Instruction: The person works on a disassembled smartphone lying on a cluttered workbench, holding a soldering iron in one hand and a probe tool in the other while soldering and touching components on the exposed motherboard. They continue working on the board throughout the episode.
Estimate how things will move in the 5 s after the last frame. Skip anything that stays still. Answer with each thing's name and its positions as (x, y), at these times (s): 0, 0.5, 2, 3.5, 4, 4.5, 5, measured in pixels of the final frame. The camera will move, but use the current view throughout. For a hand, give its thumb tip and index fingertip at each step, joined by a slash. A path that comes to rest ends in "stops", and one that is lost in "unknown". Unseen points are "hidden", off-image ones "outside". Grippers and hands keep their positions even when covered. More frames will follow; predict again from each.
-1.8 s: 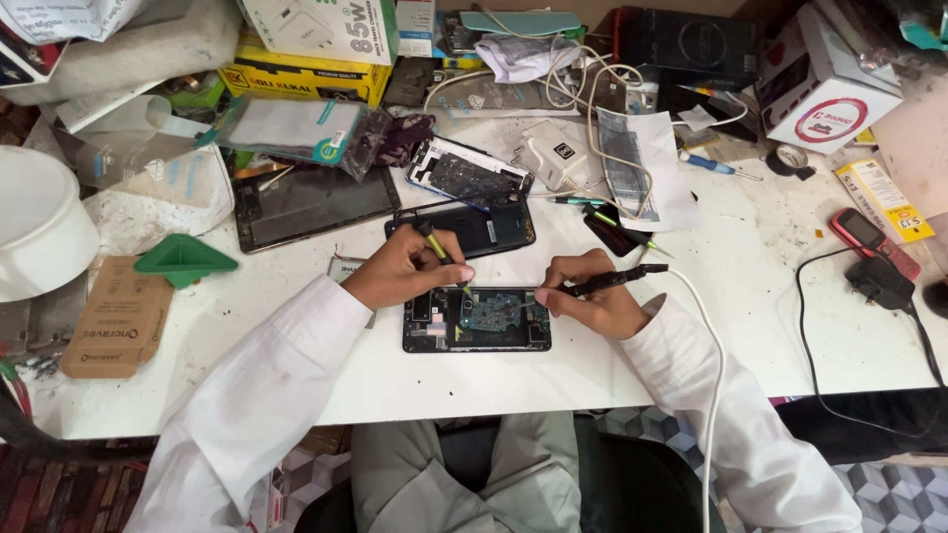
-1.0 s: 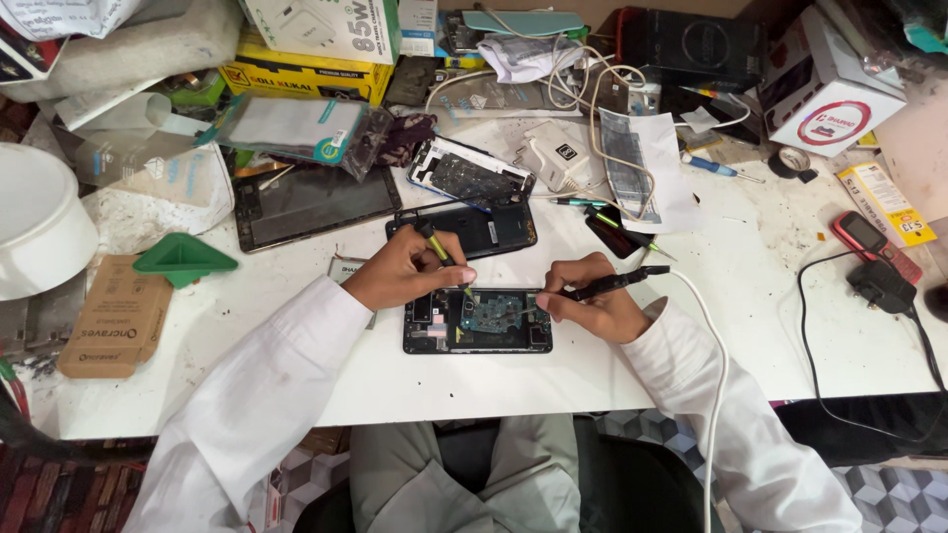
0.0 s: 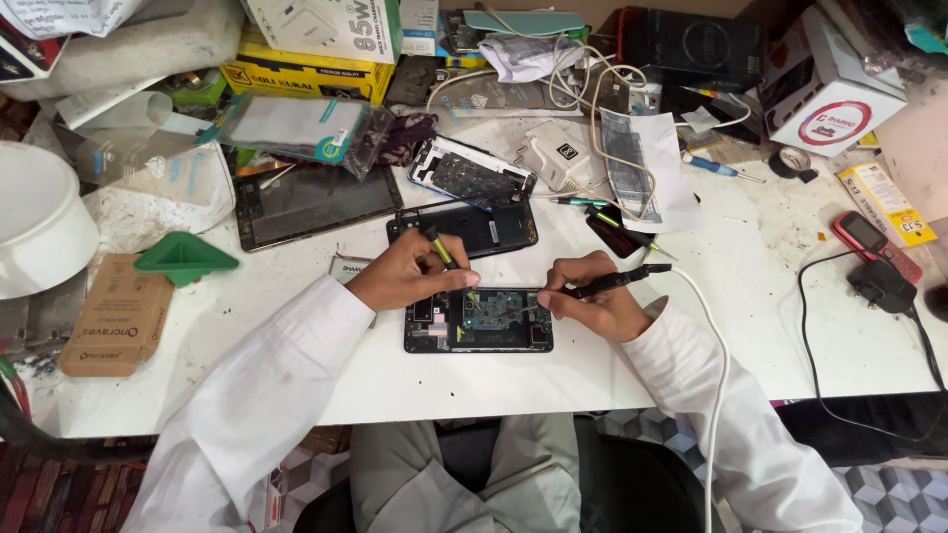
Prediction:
left hand: (474, 282)/(458, 285) (472, 283)/(458, 285) (473, 285)/(457, 289) (471, 283)/(448, 290) (471, 283)/(422, 290) (471, 283)/(451, 290) (472, 283)/(451, 290)

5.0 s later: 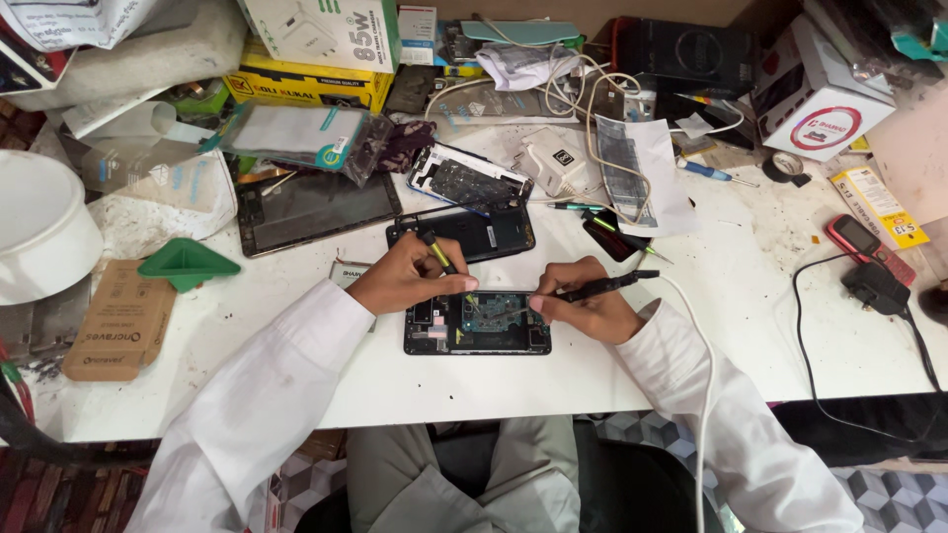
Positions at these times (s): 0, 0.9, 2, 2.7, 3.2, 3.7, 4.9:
left hand: (471, 287)/(450, 295) (469, 287)/(414, 293) (471, 288)/(457, 292) (471, 288)/(456, 290) (473, 286)/(441, 297) (472, 288)/(443, 298) (470, 287)/(412, 292)

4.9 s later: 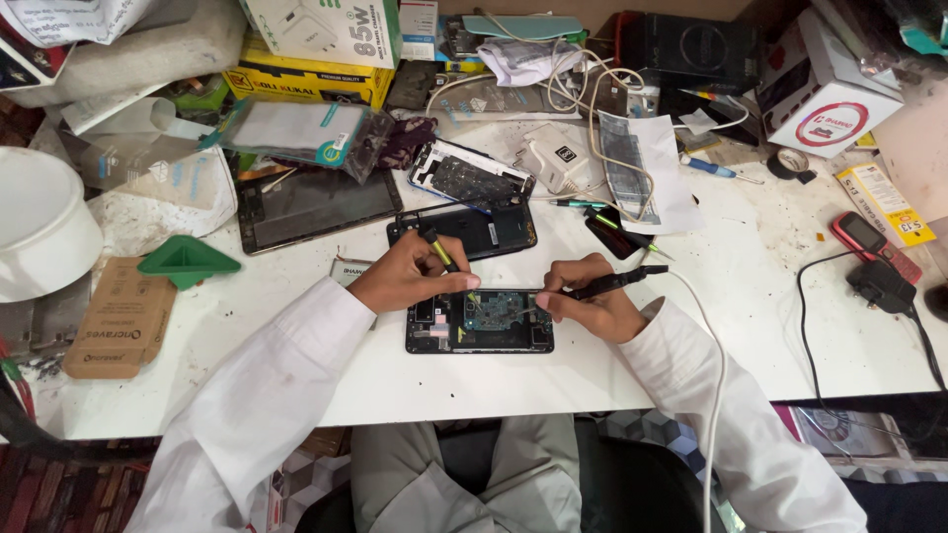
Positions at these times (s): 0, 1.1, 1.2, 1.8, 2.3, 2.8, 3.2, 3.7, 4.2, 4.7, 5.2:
left hand: (471, 285)/(414, 290) (472, 287)/(439, 298) (474, 286)/(424, 294) (473, 284)/(420, 292) (472, 285)/(456, 290) (473, 285)/(437, 295) (471, 285)/(457, 290) (472, 286)/(457, 287) (472, 284)/(456, 290) (470, 285)/(446, 294) (471, 284)/(449, 294)

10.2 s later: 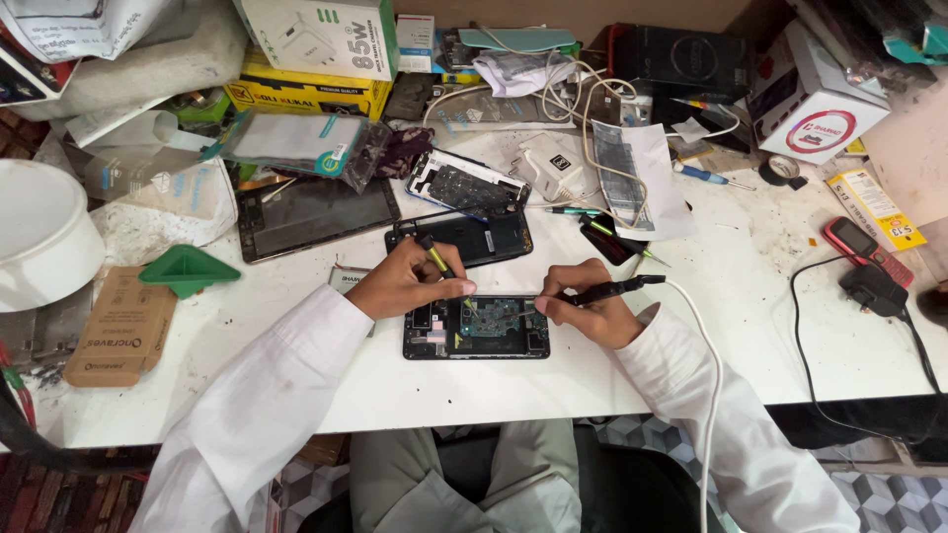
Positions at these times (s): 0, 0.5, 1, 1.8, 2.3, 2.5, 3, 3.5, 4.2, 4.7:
left hand: (470, 291)/(454, 294) (470, 291)/(454, 294) (469, 291)/(454, 293) (469, 291)/(453, 295) (470, 292)/(455, 294) (471, 291)/(456, 293) (469, 290)/(455, 293) (471, 290)/(455, 294) (468, 291)/(449, 298) (467, 291)/(423, 303)

